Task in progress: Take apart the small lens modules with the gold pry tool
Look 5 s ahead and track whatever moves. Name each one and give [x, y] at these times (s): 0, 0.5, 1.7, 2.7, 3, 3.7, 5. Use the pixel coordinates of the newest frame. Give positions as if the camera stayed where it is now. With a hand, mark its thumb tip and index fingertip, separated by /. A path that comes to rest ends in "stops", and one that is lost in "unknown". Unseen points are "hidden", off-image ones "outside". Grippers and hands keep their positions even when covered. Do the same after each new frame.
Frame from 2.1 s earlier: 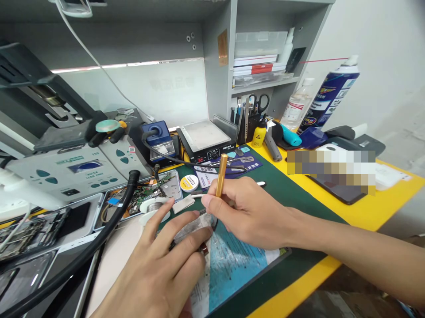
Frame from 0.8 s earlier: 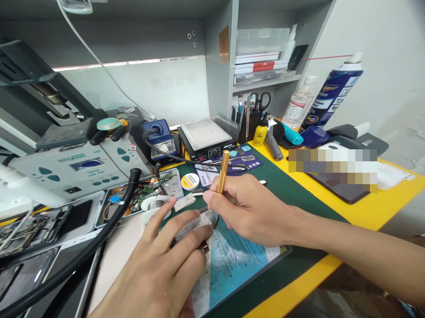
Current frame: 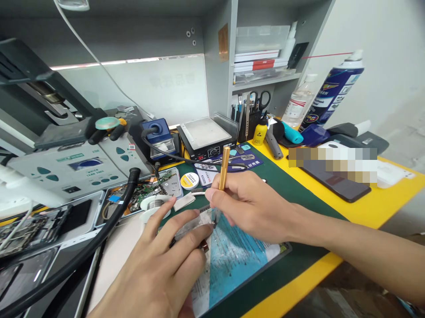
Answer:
left hand: [186, 273]/[204, 266] [187, 272]/[201, 268] [189, 267]/[204, 268] [175, 276]/[201, 269] [181, 272]/[204, 268] [181, 274]/[203, 270] [180, 276]/[204, 270]

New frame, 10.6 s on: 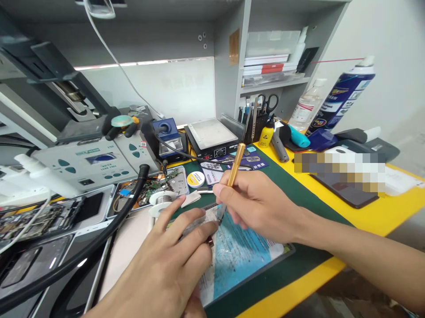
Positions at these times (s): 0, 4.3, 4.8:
gold pry tool: [232, 179] [261, 171] [253, 172]
right hand: [216, 188]/[228, 208] [242, 182]/[237, 206] [233, 186]/[232, 212]

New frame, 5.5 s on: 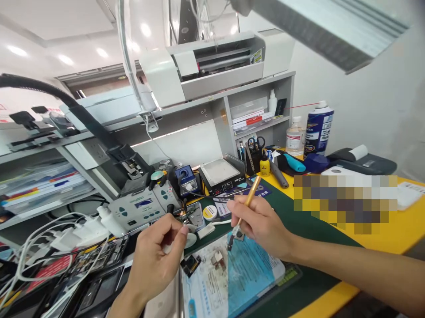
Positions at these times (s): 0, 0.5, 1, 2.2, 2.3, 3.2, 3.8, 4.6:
gold pry tool: [247, 204] [242, 216] [241, 221] [243, 207] [244, 206] [244, 210] [246, 204] [250, 204]
left hand: [184, 225]/[182, 242] [176, 252]/[179, 255] [178, 266]/[183, 256] [177, 236]/[184, 228] [177, 236]/[184, 229] [176, 238]/[189, 229] [174, 239]/[191, 231] [169, 240]/[183, 239]
right hand: [227, 201]/[237, 227] [221, 216]/[234, 242] [221, 220]/[226, 242] [227, 205]/[229, 218] [227, 204]/[229, 218] [226, 208]/[231, 223] [230, 202]/[231, 215] [234, 204]/[235, 217]

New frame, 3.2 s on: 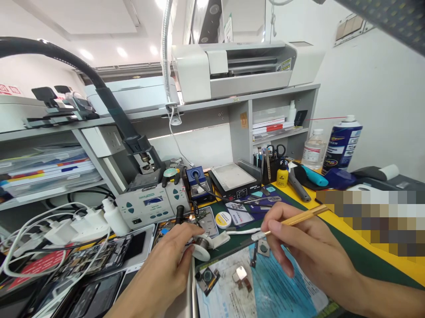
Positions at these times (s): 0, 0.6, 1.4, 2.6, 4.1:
gold pry tool: [291, 222] [296, 214] [300, 215] [295, 218] [267, 222]
left hand: [191, 245]/[205, 235] [189, 246]/[208, 238] [183, 246]/[198, 246] [186, 246]/[199, 246] [234, 264]/[239, 263]
right hand: [269, 216]/[269, 235] [275, 210]/[272, 225] [278, 212]/[276, 228] [273, 216]/[268, 230] [252, 222]/[253, 239]

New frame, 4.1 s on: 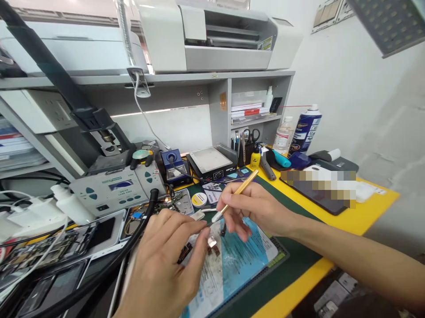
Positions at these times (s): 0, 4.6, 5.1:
gold pry tool: [235, 195] [203, 186] [205, 186]
left hand: [204, 235]/[209, 233] [184, 226]/[182, 226] [185, 226]/[184, 226]
right hand: [222, 196]/[222, 212] [245, 219]/[226, 232] [246, 218]/[226, 231]

